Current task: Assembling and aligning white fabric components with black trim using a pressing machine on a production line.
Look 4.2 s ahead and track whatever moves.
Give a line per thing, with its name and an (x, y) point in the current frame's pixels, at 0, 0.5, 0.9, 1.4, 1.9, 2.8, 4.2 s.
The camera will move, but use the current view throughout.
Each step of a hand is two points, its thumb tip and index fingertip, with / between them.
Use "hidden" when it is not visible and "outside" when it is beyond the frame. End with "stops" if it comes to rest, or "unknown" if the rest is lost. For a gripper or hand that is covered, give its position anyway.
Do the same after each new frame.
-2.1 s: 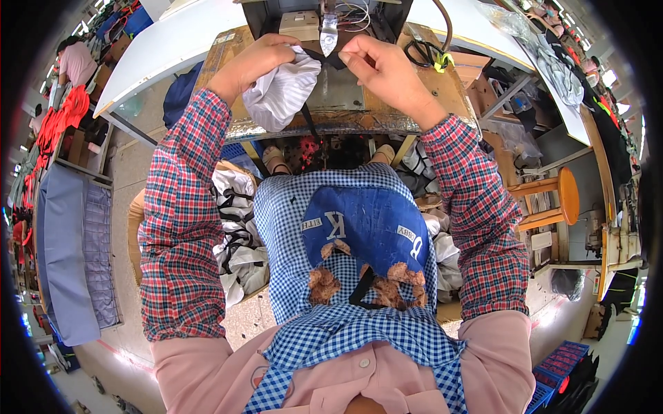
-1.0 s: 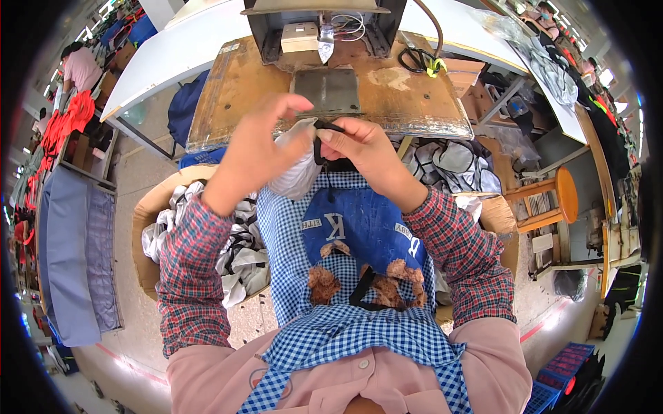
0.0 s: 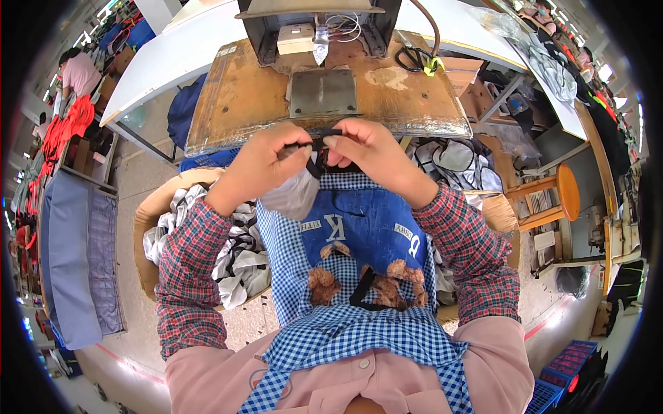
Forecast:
white fabric piece with black trim: (292, 190) (295, 132) (297, 120) (302, 116) (302, 116) (302, 115) (294, 191)
left hand: (303, 154)/(305, 149) (303, 91)/(304, 90) (307, 75)/(312, 78) (306, 71)/(313, 74) (304, 70)/(313, 74) (303, 71)/(313, 72) (305, 156)/(305, 152)
right hand: (329, 141)/(328, 147) (329, 82)/(326, 92) (330, 70)/(327, 77) (331, 65)/(326, 71) (329, 65)/(325, 70) (332, 63)/(326, 69) (367, 112)/(364, 130)

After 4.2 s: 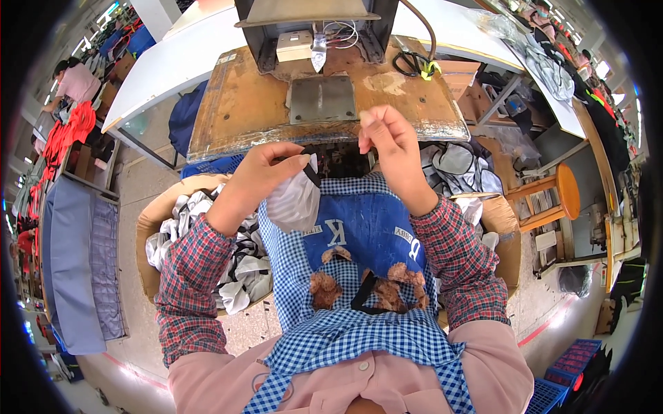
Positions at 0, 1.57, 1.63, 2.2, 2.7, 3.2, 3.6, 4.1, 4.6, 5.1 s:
white fabric piece with black trim: (294, 197) (297, 156) (293, 149) (284, 120) (284, 116) (286, 116) (312, 155) (484, 243) (475, 221) hidden
left hand: (305, 162)/(305, 158) (292, 106)/(301, 114) (290, 102)/(298, 108) (288, 74)/(298, 81) (289, 70)/(299, 78) (291, 70)/(302, 76) (301, 109)/(311, 101) (283, 189)/(283, 185) (300, 187)/(294, 183) (265, 191)/(264, 193)
right hand: (365, 117)/(363, 135) (311, 129)/(309, 130) (309, 125)/(307, 126) (302, 98)/(304, 100) (303, 93)/(305, 96) (305, 94)/(306, 95) (327, 133)/(328, 132) (500, 247)/(494, 251) (460, 225)/(480, 216) (422, 230)/(429, 225)

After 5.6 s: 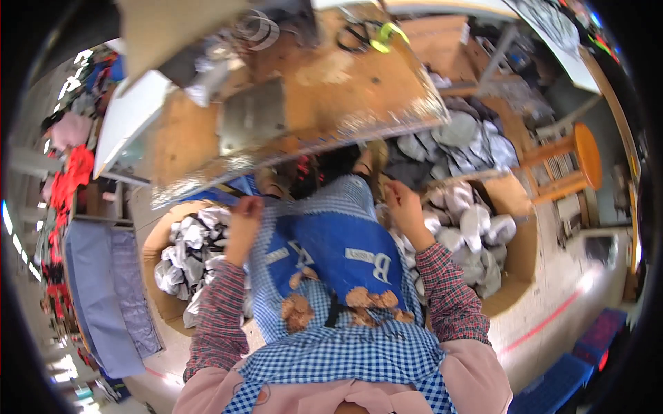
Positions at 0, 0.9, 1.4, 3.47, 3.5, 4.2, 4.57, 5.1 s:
white fabric piece with black trim: hidden hidden hidden (173, 268) (166, 266) (231, 248) (241, 252) (260, 295)
left hand: (258, 204)/(257, 203) (266, 202)/(264, 200) (259, 200)/(260, 198) (171, 284)/(173, 285) (163, 280)/(166, 282) (216, 259)/(228, 246) (227, 257)/(221, 239) (279, 288)/(267, 269)
right hand: (389, 191)/(388, 188) (352, 162)/(354, 162) (359, 171)/(361, 173) (404, 176)/(406, 164) (403, 177)/(405, 164) (261, 282)/(263, 259) (271, 267)/(271, 255) (277, 275)/(271, 259)

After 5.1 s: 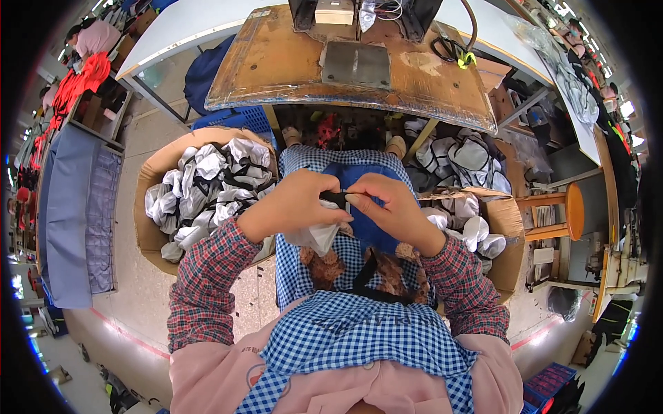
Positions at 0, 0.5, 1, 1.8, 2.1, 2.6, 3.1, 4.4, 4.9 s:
white fabric piece with black trim: (317, 226) (307, 228) (308, 141) (313, 60) (313, 59) (311, 59) (312, 83) (320, 159) (321, 103)
left hand: (342, 222)/(330, 201) (341, 228)/(338, 214) (332, 115)/(342, 114) (330, 41)/(343, 40) (335, 38)/(344, 39) (331, 47)/(342, 44) (335, 59)/(342, 62) (329, 124)/(332, 122) (336, 71)/(341, 70)
right hand: (351, 205)/(346, 189) (368, 207)/(349, 195) (375, 112)/(373, 106) (373, 44)/(370, 45) (374, 40)/(371, 43) (377, 37)/(371, 41) (377, 54)/(368, 59) (352, 111)/(350, 121) (363, 64)/(359, 74)

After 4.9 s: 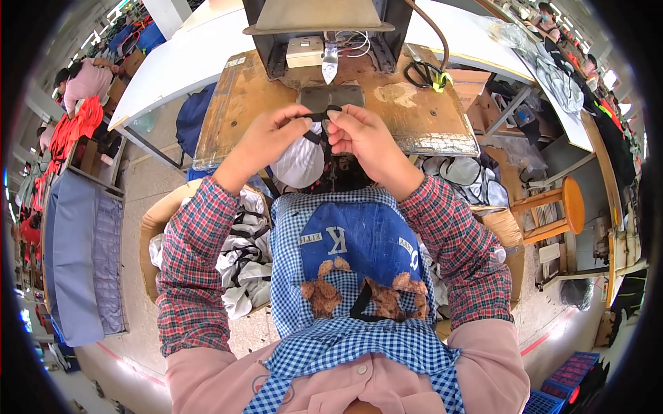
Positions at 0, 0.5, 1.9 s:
white fabric piece with black trim: (299, 157) (309, 131) (315, 126)
left hand: (308, 124)/(314, 121) (313, 94)/(315, 93) (314, 90)/(321, 91)
right hand: (333, 113)/(331, 124) (338, 88)/(334, 97) (341, 82)/(335, 88)

